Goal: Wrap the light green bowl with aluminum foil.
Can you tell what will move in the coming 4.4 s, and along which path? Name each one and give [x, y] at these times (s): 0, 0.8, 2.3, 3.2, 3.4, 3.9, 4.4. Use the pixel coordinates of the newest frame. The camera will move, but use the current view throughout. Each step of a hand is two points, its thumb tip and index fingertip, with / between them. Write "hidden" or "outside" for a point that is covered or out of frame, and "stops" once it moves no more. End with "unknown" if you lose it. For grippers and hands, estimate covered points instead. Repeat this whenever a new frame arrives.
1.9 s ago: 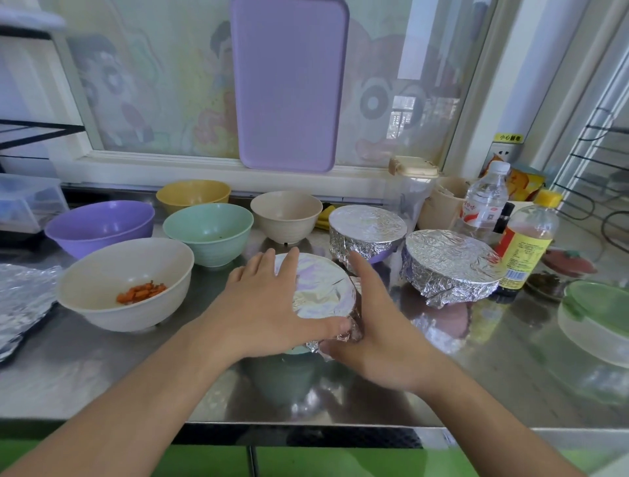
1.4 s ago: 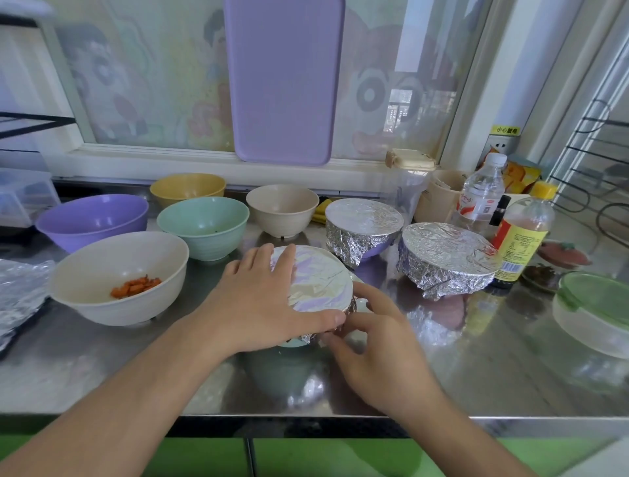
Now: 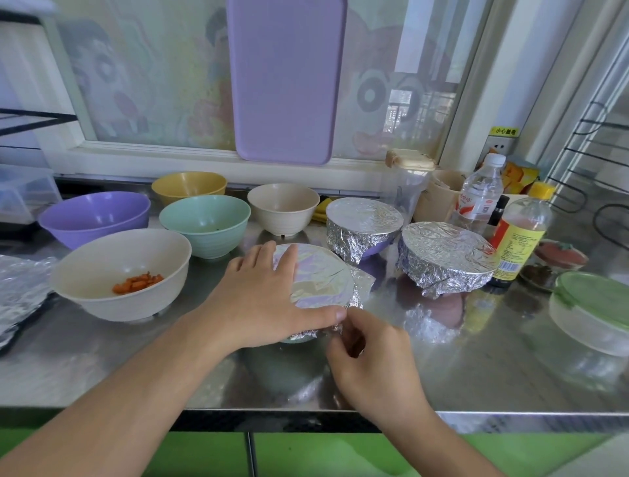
left hand: [341, 313]/[297, 243] [341, 328]/[301, 250] [314, 339]/[261, 238] [357, 308]/[307, 237] [357, 309]/[308, 239] [356, 309]/[308, 253] [357, 310]/[307, 262]
right hand: [336, 334]/[353, 348] [357, 345]/[369, 354] [299, 329]/[341, 257] [349, 324]/[358, 283] [345, 325]/[358, 308] [350, 315]/[356, 312] [367, 324]/[359, 317]

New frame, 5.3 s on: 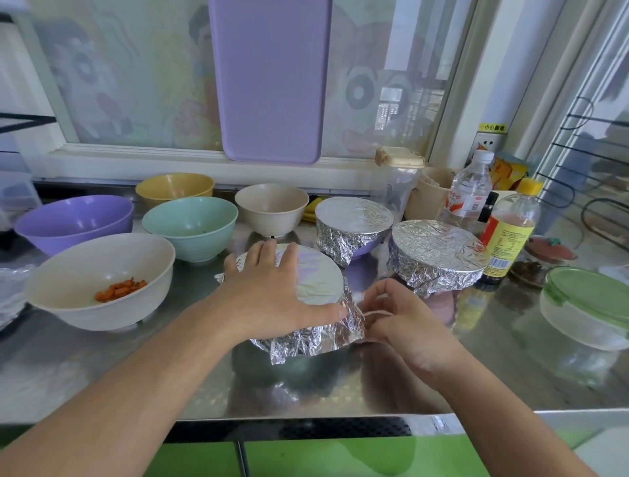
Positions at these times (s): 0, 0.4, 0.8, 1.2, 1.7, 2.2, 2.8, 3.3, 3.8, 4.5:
left hand: [345, 313]/[296, 252] [344, 313]/[298, 254] [343, 311]/[297, 251] [343, 312]/[297, 249] [341, 320]/[304, 247] [308, 347]/[263, 236] [299, 354]/[231, 242] [297, 345]/[258, 264] [300, 345]/[222, 245] [315, 335]/[226, 236]
right hand: [365, 334]/[361, 306] [340, 314]/[351, 319] [334, 324]/[346, 335] [368, 318]/[354, 316] [326, 282]/[327, 255] [308, 324]/[320, 245] [316, 344]/[325, 254] [309, 341]/[349, 249] [319, 328]/[319, 254] [309, 301]/[321, 245]

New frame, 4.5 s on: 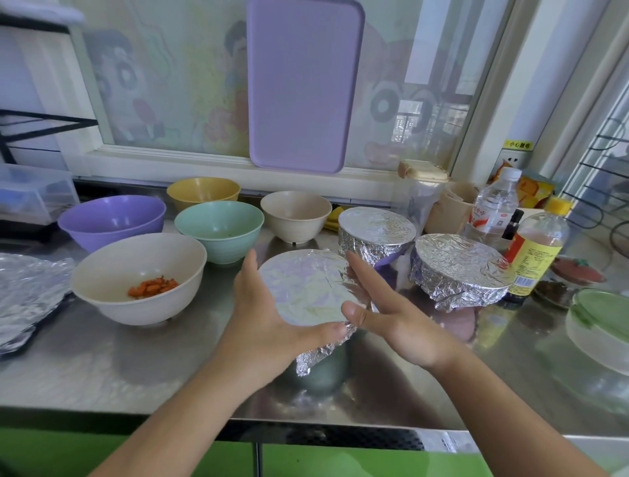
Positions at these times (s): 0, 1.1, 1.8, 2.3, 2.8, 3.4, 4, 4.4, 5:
left hand: [348, 342]/[260, 240] [337, 344]/[272, 240] [328, 347]/[263, 242] [325, 347]/[253, 245] [324, 344]/[286, 268] [328, 346]/[284, 272] [321, 342]/[258, 259] [337, 295]/[286, 225] [378, 313]/[327, 243]
right hand: [338, 308]/[348, 254] [326, 287]/[322, 257] [324, 339]/[344, 251] [332, 336]/[350, 263] [327, 340]/[363, 252] [324, 339]/[364, 256] [332, 342]/[345, 261] [363, 328]/[365, 280] [368, 337]/[386, 352]

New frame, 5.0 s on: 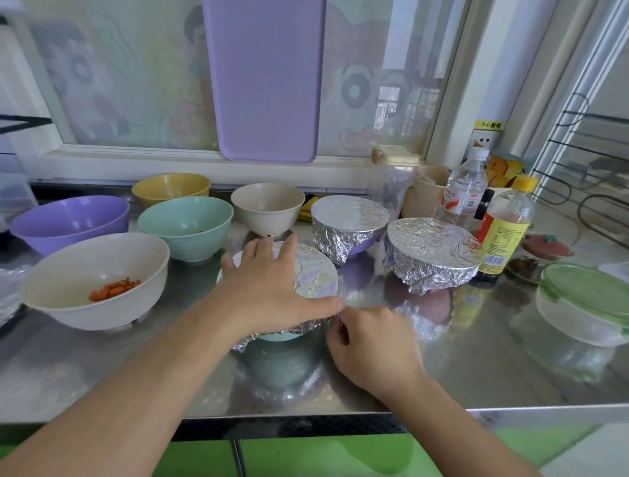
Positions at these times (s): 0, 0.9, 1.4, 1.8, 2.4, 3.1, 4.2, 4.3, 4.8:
aluminum foil sheet: [287, 279] [287, 279] [286, 280] [275, 279] [275, 279] [274, 277] [281, 276] [282, 276] [271, 278]
left hand: [343, 301]/[294, 233] [340, 306]/[300, 239] [319, 322]/[266, 231] [297, 330]/[224, 249] [296, 329]/[246, 262] [286, 334]/[243, 260] [306, 334]/[221, 241] [312, 337]/[224, 242] [271, 339]/[219, 243]
right hand: [338, 325]/[356, 339] [328, 266]/[309, 259] [328, 288]/[305, 256] [304, 305]/[315, 252] [286, 342]/[309, 260] [323, 340]/[314, 271] [311, 267]/[319, 227] [316, 258]/[312, 233] [334, 256]/[324, 240]

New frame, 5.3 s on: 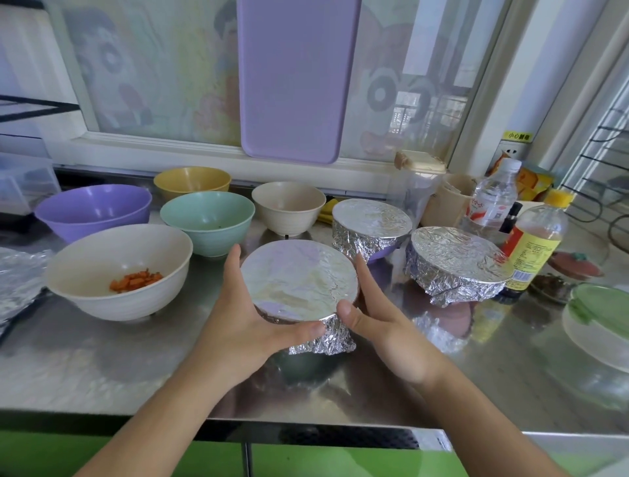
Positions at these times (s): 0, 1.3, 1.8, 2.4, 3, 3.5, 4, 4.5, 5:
left hand: [323, 335]/[238, 239] [313, 344]/[264, 259] stops
right hand: [332, 306]/[351, 252] [329, 340]/[353, 318] [331, 331]/[347, 346] [338, 335]/[346, 333] [330, 340]/[337, 335] [323, 332]/[344, 340] [325, 344]/[347, 335] [327, 338]/[336, 337] [329, 339]/[347, 330]

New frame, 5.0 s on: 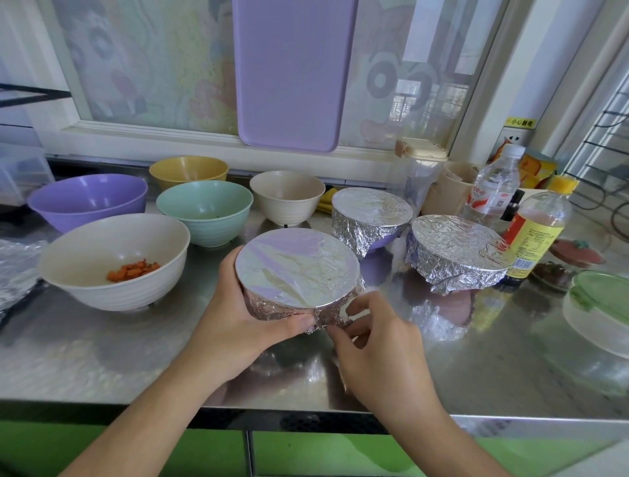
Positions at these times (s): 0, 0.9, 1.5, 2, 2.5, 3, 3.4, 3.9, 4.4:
left hand: [313, 330]/[261, 248] [311, 330]/[260, 246] [310, 329]/[264, 246] [309, 334]/[246, 234] [315, 319]/[245, 225] [314, 333]/[245, 226] [303, 329]/[287, 249] [310, 336]/[279, 243] [304, 334]/[298, 250]
right hand: [330, 327]/[347, 319] [329, 327]/[352, 308] [319, 323]/[335, 253] [328, 334]/[367, 236] [313, 313]/[346, 227] [317, 321]/[342, 236] [319, 326]/[325, 251] stops

